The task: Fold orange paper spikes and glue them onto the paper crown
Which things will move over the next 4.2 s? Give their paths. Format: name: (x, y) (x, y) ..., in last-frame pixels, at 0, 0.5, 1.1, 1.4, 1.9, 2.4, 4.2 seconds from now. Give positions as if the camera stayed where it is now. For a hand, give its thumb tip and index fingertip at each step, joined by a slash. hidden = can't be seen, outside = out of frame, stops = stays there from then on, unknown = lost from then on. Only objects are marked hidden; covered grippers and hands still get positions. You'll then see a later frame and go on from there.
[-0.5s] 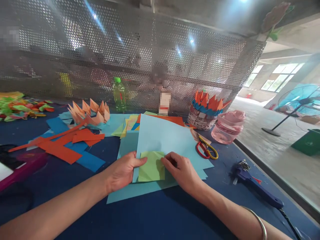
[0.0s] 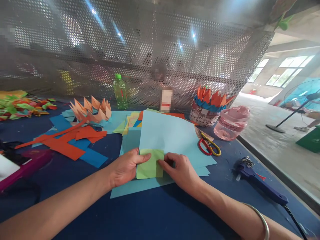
large light blue paper sheet: (169, 140) (168, 139) (168, 143) (165, 144) (165, 145) (158, 147) (159, 147)
left hand: (154, 155)/(155, 150) (154, 154)/(156, 150) (153, 153)/(150, 151) (154, 152)/(153, 151) (153, 153)/(152, 151) (149, 158)/(149, 155) (138, 151)/(126, 159)
right hand: (161, 161)/(168, 169) (161, 160)/(167, 169) (160, 161)/(165, 163) (159, 166)/(158, 161) (156, 170)/(152, 165) (158, 173)/(156, 174) (179, 158)/(187, 159)

